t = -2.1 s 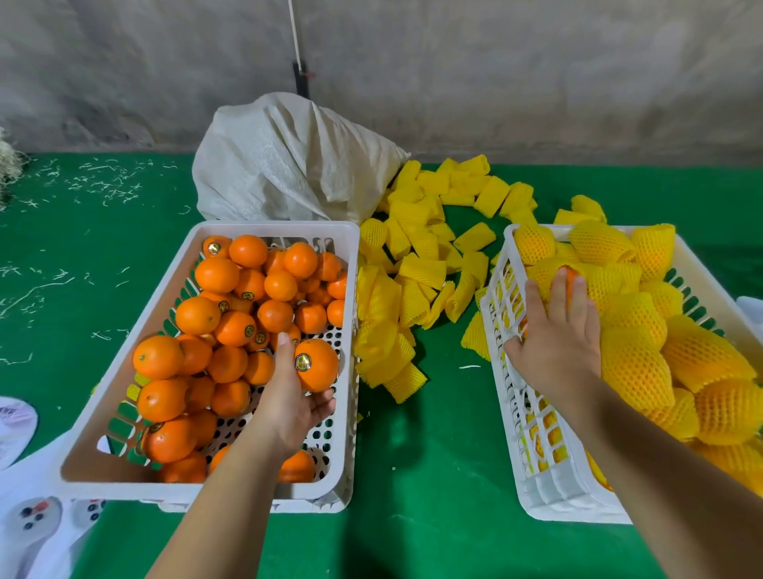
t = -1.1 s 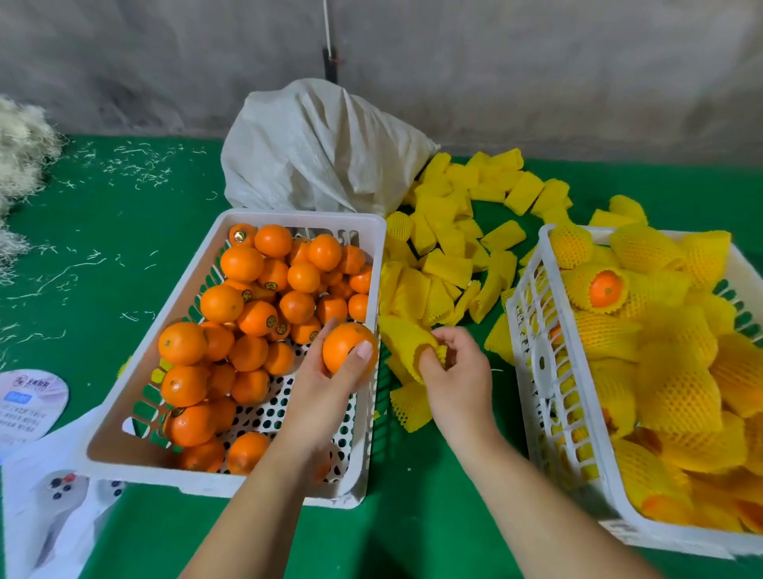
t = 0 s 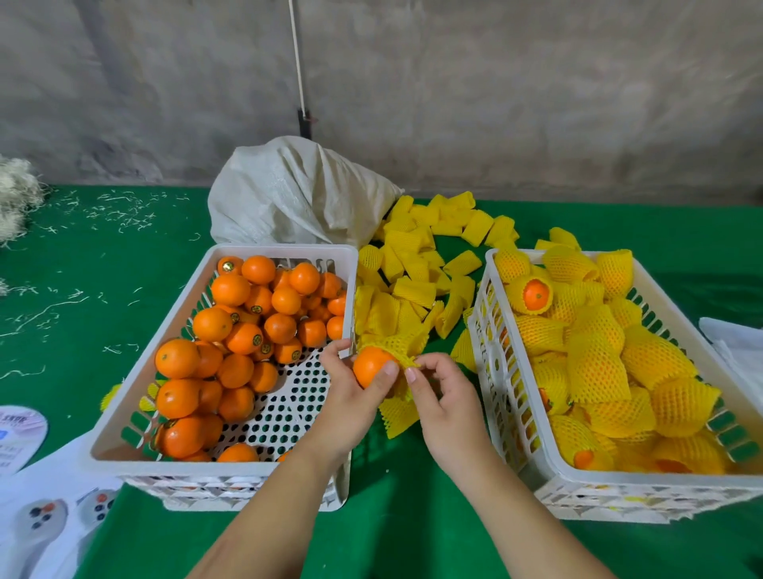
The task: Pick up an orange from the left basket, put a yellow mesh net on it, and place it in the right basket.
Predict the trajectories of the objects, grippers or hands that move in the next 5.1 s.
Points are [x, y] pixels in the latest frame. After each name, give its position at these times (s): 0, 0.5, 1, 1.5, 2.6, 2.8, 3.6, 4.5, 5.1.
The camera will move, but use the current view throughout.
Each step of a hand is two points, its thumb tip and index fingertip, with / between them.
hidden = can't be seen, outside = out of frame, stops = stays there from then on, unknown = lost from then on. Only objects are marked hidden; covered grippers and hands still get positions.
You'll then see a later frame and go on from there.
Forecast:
orange: [376, 369] [357, 366] [378, 366] [367, 358] [663, 431] [661, 441] hidden hidden hidden
yellow mesh net: [393, 351] [375, 341] [373, 340] [373, 349] [665, 428] [663, 438] hidden hidden hidden
orange: hidden hidden hidden hidden hidden hidden hidden [311, 320] [318, 337]
yellow mesh net: [399, 414] [399, 414] [399, 414] [399, 414] [399, 414] [399, 414] [403, 406] [407, 382] [393, 381]
left hand: [397, 366]/[358, 335] [373, 363]/[363, 347] [394, 382]/[377, 345] [370, 372]/[361, 348] [388, 387]/[393, 369] [391, 391]/[395, 374] [310, 382]/[323, 336] [317, 354]/[323, 323] [331, 343]/[306, 314]
right hand: [410, 368]/[409, 368] [371, 374]/[367, 360] [415, 355]/[410, 346] [392, 396]/[394, 386] [633, 424]/[672, 402] [626, 427]/[647, 419] [394, 459]/[383, 421] [408, 382]/[422, 365] [403, 371]/[395, 366]

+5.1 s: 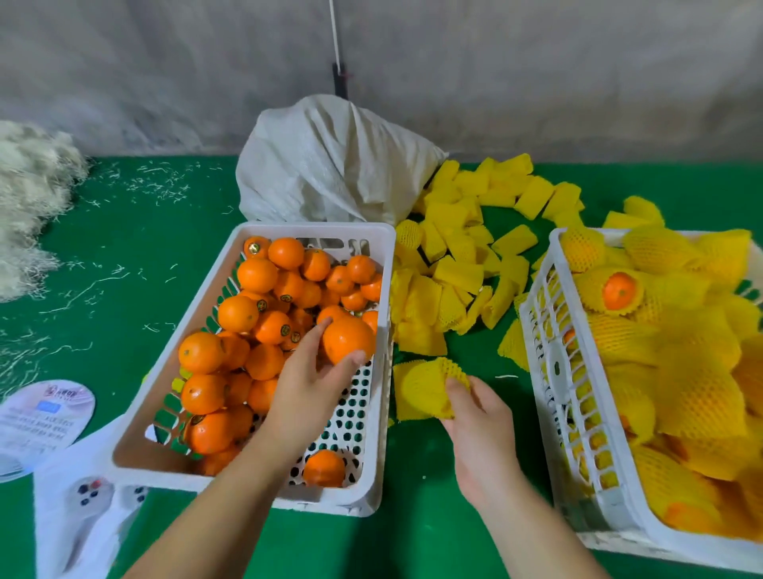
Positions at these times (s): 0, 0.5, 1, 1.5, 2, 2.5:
orange: [348, 340] [405, 378] [417, 373] [420, 381] [411, 371] [377, 361]
yellow mesh net: [434, 387] [443, 380] [452, 382] [426, 378] [411, 367] [376, 365]
left hand: [363, 350]/[335, 311] [414, 406]/[412, 369] [434, 410]/[418, 365] [446, 432]/[427, 366] [415, 419]/[402, 380] [372, 396]/[367, 363]
right hand: [447, 380]/[438, 375] [449, 372]/[455, 378] [465, 379]/[472, 377] [436, 414]/[434, 410] [445, 418]/[440, 367] [397, 455]/[419, 407]

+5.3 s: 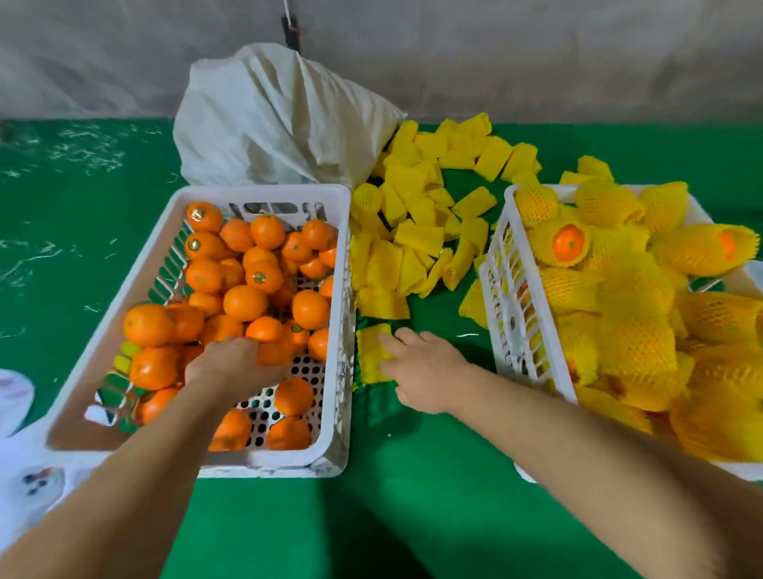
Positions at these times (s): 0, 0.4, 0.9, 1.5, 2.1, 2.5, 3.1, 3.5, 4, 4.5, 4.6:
orange: hidden [295, 355] [316, 350] [323, 371] [334, 369] [357, 373] [326, 361] [353, 370] [345, 370] [333, 366] [331, 365]
yellow mesh net: [376, 352] [381, 337] [375, 339] [363, 372] [375, 338] [364, 343] [320, 337] [354, 351] [341, 356] [333, 358] [332, 359]

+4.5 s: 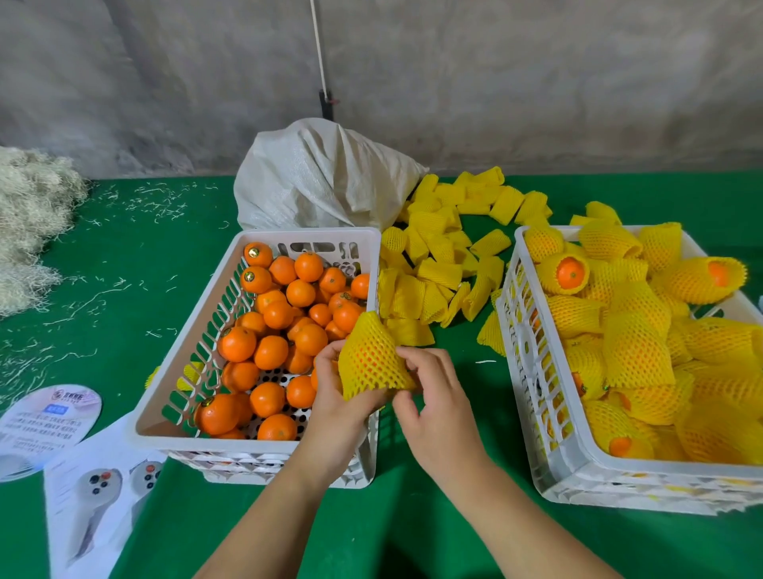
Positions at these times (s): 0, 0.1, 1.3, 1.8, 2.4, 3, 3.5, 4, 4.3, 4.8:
orange: [372, 364] [369, 364] [658, 423] [664, 424] [672, 424] stops
yellow mesh net: [372, 357] [371, 359] [656, 417] [663, 420] [672, 424] stops
orange: hidden hidden [314, 392] [324, 359] [337, 317] [361, 326] [377, 341] [380, 359] [391, 364] [427, 372]
yellow mesh net: [409, 333] [409, 333] [409, 333] [409, 333] [409, 333] [399, 327] [407, 324] [409, 353] [428, 366] [431, 327]
right hand: [400, 387]/[399, 350] [409, 386]/[403, 361] [653, 420]/[687, 396] [609, 406]/[657, 368] [415, 369]/[415, 340] [397, 340]/[399, 337] [412, 331]/[405, 330] [411, 361]/[408, 365] [417, 380]/[422, 378] [443, 374]/[441, 353]

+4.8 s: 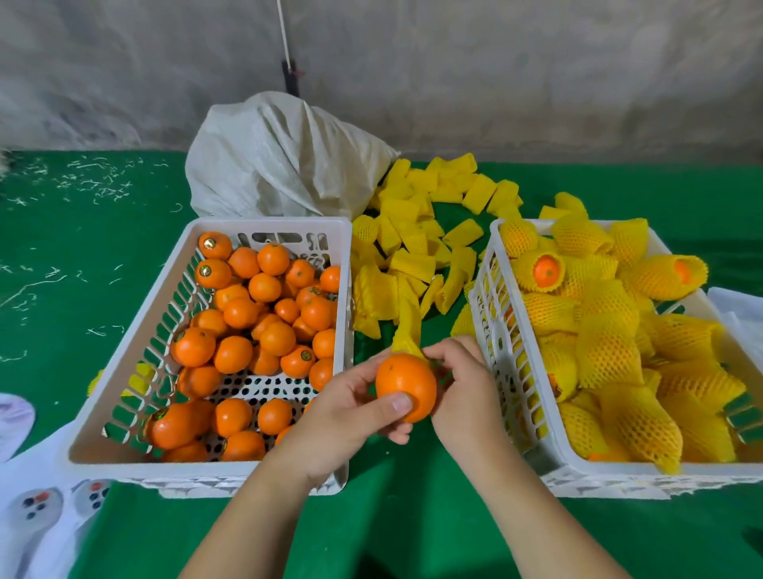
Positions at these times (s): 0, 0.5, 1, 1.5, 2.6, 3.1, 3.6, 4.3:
orange: [405, 387] [389, 389] [378, 387] [379, 377] [384, 376] [367, 363] [371, 373] [356, 360]
yellow mesh net: [408, 331] [412, 348] [404, 358] [392, 342] [386, 344] [371, 346] [369, 352] [364, 353]
left hand: [413, 394]/[413, 353] [409, 409]/[390, 363] [388, 386]/[375, 358] [391, 398]/[367, 352] [394, 399]/[370, 353] [370, 376]/[357, 349] [383, 387]/[368, 352] [353, 373]/[353, 343]
right hand: [420, 381]/[418, 360] [433, 374]/[429, 361] [407, 393]/[404, 385] [408, 387]/[406, 366] [426, 362]/[413, 347] [396, 392]/[402, 352] [409, 370]/[404, 360] [378, 406]/[374, 391]

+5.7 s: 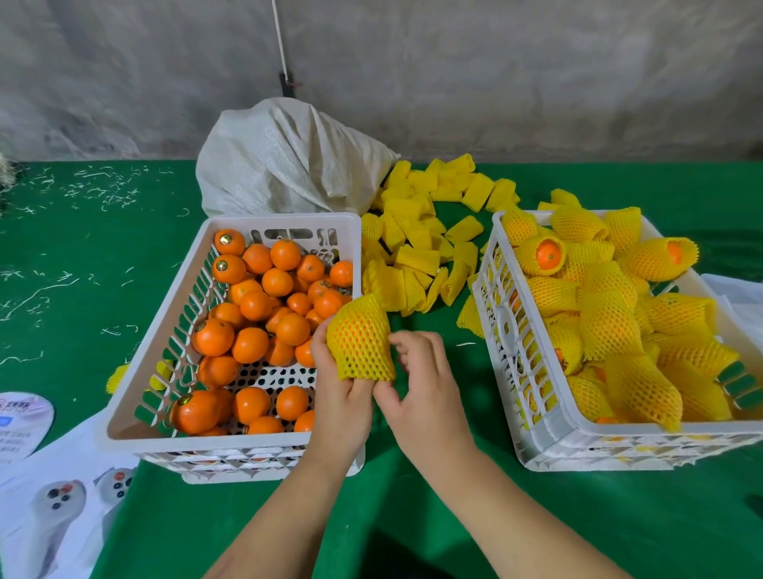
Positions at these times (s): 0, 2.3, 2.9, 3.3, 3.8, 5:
orange: [359, 339] [598, 359] stops
yellow mesh net: [360, 338] [599, 361] stops
orange: [292, 402] [308, 356] [339, 314] [340, 310] [406, 319] [388, 340]
yellow mesh net: [434, 289] [434, 289] [434, 289] [436, 278] [415, 319] [407, 299]
left hand: [371, 353]/[342, 314] [329, 352]/[301, 340] [353, 316]/[315, 299] [352, 315]/[322, 292] [419, 330]/[401, 298] [413, 331]/[392, 318]
right hand: [386, 374]/[390, 340] [407, 338]/[408, 311] [412, 301]/[418, 291] [433, 294]/[436, 291] [421, 319]/[416, 312] [421, 326]/[410, 308]

